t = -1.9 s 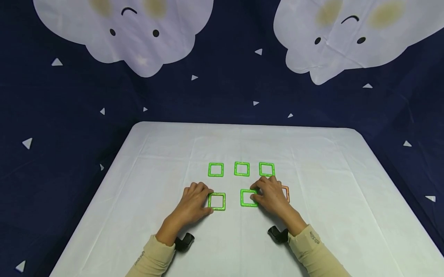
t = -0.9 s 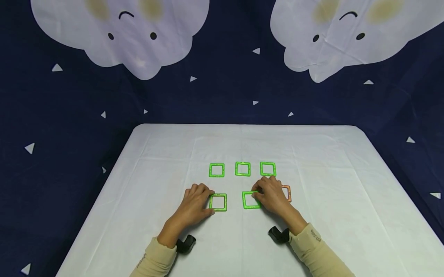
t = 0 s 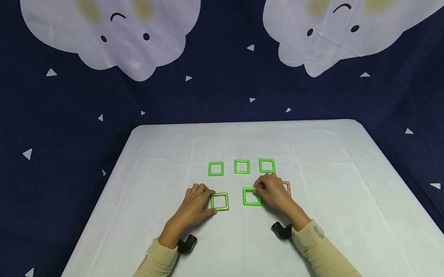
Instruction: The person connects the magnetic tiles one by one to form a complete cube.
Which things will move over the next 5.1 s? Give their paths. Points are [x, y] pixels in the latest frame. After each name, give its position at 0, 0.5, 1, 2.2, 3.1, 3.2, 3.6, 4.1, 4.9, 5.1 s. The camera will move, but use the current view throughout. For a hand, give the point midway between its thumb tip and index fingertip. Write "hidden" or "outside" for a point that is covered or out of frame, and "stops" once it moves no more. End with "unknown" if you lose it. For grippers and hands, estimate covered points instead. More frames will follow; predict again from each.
green square magnetic tile: [220, 202] [221, 202] [222, 203] [242, 204] stops
green square magnetic tile: [252, 196] [252, 197] [253, 197] [250, 187] [245, 189] stops
left hand: [217, 203] [218, 204] [219, 204] [239, 204] [236, 205] [235, 204] [233, 204] [234, 204] [233, 186] [236, 185]
right hand: [255, 190] [257, 191] [258, 192] [256, 183] [249, 185] stops

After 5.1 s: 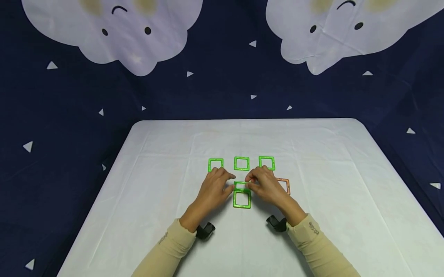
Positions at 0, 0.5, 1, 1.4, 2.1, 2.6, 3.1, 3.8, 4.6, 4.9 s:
green square magnetic tile: [242, 187] [242, 187] [242, 186] [243, 187] [241, 188] [239, 188] [237, 189] [235, 192] [234, 196] [234, 196]
left hand: [236, 182] [240, 182] [241, 183] [241, 183] [239, 185] [237, 186] [235, 187] [234, 192] [233, 198] [234, 200]
right hand: [247, 185] [247, 185] [247, 184] [248, 183] [263, 168] [270, 160] [271, 157] [269, 155] [270, 158] [270, 159]

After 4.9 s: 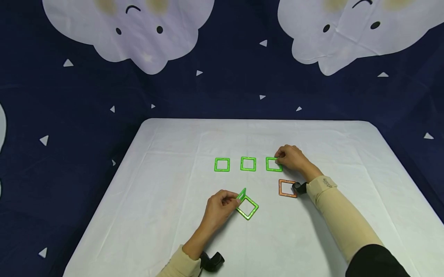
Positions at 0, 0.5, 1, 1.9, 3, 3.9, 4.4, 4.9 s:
green square magnetic tile: [274, 164] [275, 165] [274, 165] [273, 163] [268, 177] [257, 193] [255, 195] [254, 196]
right hand: [278, 160] [278, 160] [280, 159] [280, 159] [274, 176] [264, 193] [261, 195] [259, 196]

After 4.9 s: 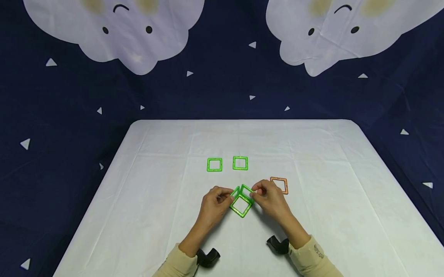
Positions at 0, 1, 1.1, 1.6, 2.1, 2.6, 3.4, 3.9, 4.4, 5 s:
green square magnetic tile: [235, 195] [236, 197] [236, 197] [236, 199] [236, 199] [236, 201] [234, 203] [233, 205] [233, 208] [234, 210]
green square magnetic tile: [248, 194] [247, 194] [247, 194] [247, 192] [247, 192] [245, 191] [242, 193] [240, 193] [238, 194] [235, 194]
left hand: [234, 195] [235, 191] [236, 191] [239, 187] [241, 187] [240, 189] [236, 191] [235, 193] [233, 195] [231, 198]
right hand: [252, 194] [250, 194] [250, 193] [250, 191] [250, 192] [249, 190] [253, 160] [251, 152] [246, 154] [243, 156]

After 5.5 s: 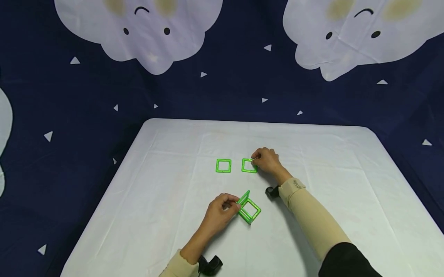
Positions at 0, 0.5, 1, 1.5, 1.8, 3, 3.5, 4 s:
green square magnetic tile: [250, 165] [250, 165] [252, 165] [253, 164] [253, 164] [259, 177] [261, 188] [258, 195]
right hand: [253, 161] [253, 161] [255, 161] [258, 160] [259, 160] [265, 174] [266, 186] [265, 193]

